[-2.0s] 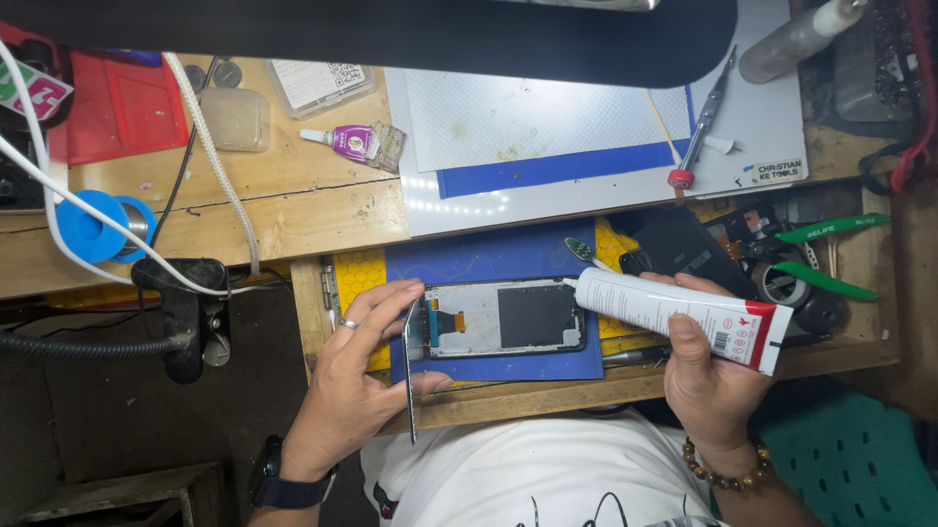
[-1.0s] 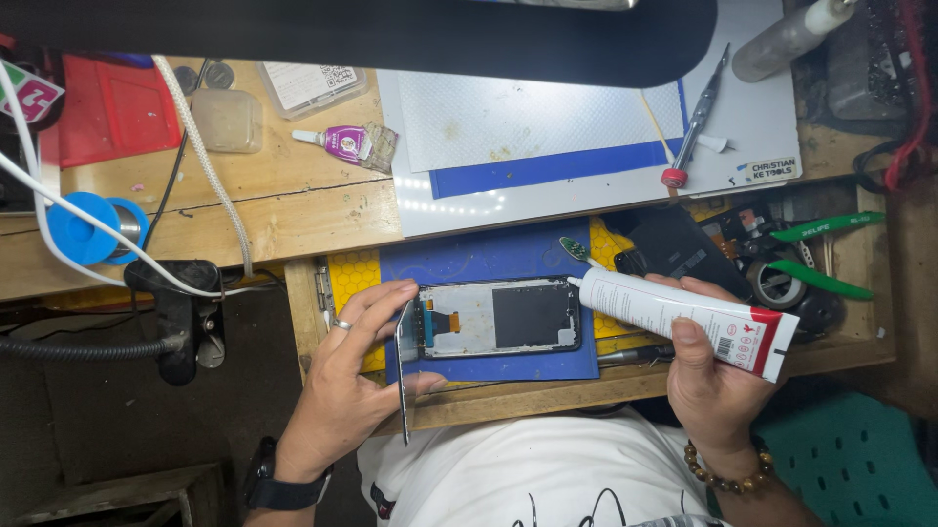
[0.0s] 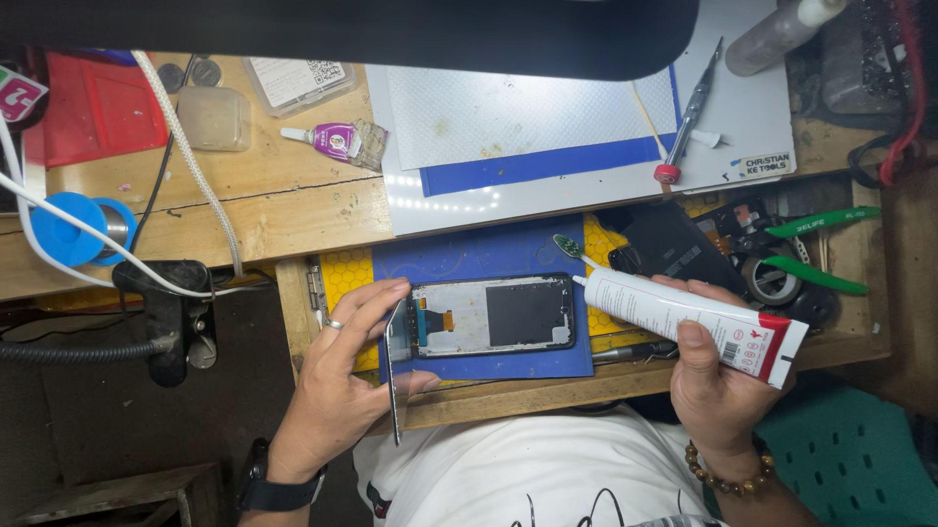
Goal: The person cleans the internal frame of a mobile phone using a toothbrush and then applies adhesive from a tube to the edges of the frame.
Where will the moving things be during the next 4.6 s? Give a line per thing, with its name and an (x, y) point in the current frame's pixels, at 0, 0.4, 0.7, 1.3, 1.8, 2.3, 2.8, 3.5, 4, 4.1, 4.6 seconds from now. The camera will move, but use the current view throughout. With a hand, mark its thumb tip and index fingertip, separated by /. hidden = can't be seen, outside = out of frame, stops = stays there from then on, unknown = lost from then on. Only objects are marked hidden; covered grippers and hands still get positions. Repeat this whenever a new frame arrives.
white and red adhesive tube: (692, 322) (691, 323) (691, 324) (693, 325) (692, 329) (693, 333) (694, 337) (720, 296) (669, 326) (642, 331) (527, 337)
phone screen panel: (397, 365) (396, 363) (396, 363) (396, 363) (395, 363) (394, 363) (394, 362) (397, 367) (407, 360) (410, 362) (418, 365)
right hand: (689, 322)/(696, 289) (689, 325)/(695, 293) (688, 326)/(697, 292) (690, 328)/(698, 295) (689, 329)/(692, 295) (690, 334)/(692, 299) (693, 338)/(694, 304) (757, 300)/(756, 268) (686, 328)/(675, 301) (655, 332)/(644, 305) (530, 341)/(521, 315)

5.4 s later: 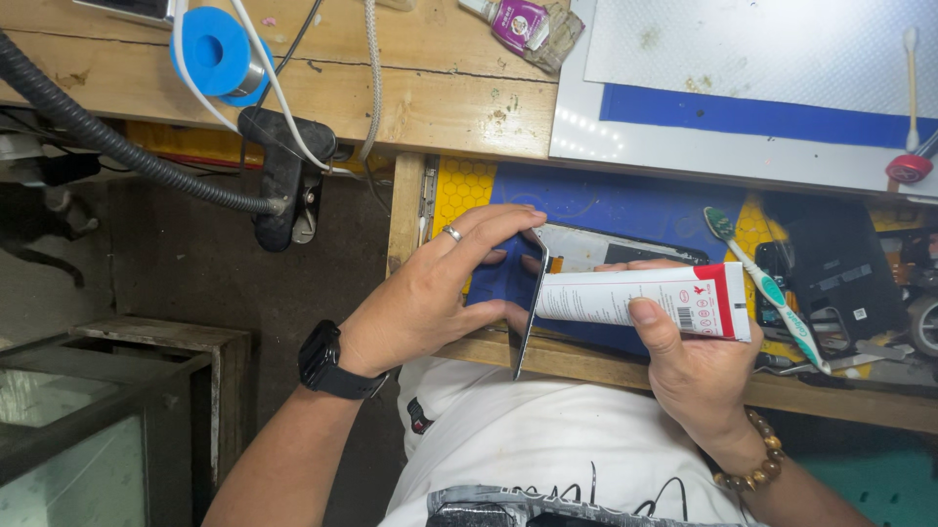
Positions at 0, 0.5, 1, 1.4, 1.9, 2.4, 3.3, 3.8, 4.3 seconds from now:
white and red adhesive tube: (640, 299) (643, 299) (645, 299) (647, 297) (659, 297) (673, 300) (699, 309) (718, 310) (740, 315)
phone screen panel: (531, 302) (531, 301) (532, 301) (531, 300) (528, 298) (524, 297) (516, 295) stops
right hand: (633, 302)/(629, 274) (637, 299)/(631, 275) (641, 300)/(634, 277) (649, 297)/(645, 276) (663, 297)/(654, 279) (681, 298)/(671, 282) (711, 307)/(699, 291) (733, 308)/(720, 292) (755, 315)/(752, 291)

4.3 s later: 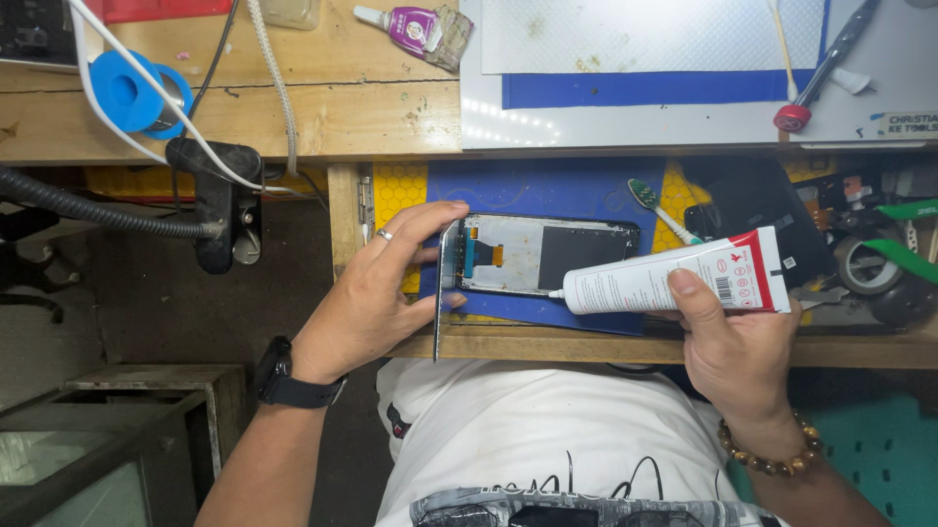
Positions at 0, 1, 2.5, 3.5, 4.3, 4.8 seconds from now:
white and red adhesive tube: (673, 280) (706, 277) (775, 277) (748, 287) (757, 290) (763, 291)
phone screen panel: (447, 287) (438, 287) (432, 285) stops
right hand: (685, 277)/(681, 256) (717, 272)/(713, 252) (814, 274)/(807, 247) (763, 276)/(746, 271) (774, 280)/(758, 272) (782, 281)/(765, 272)

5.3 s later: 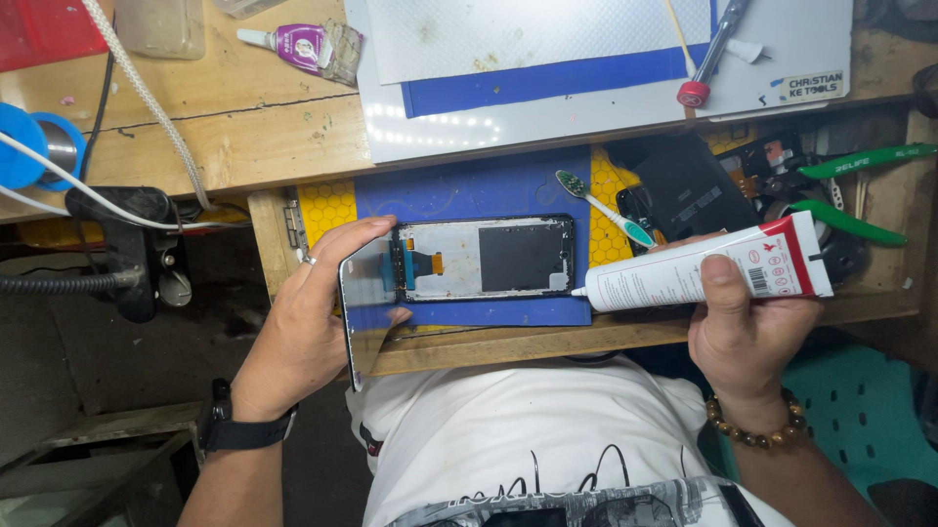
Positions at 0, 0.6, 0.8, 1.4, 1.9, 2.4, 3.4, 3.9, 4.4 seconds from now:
white and red adhesive tube: (705, 271) (710, 269) (712, 266) (715, 261) (716, 262) (714, 266) (706, 247) (732, 248) (737, 260)
phone screen panel: (368, 306) (369, 307) (368, 306) (368, 307) (367, 307) (367, 306) (389, 307) (390, 306) (391, 299)
right hand: (719, 259)/(713, 249) (723, 257)/(713, 253) (725, 255)/(713, 252) (734, 251)/(724, 246) (736, 252)/(723, 251) (734, 256)/(722, 259) (762, 223)/(724, 223) (746, 200)/(719, 191) (722, 241)/(775, 179)

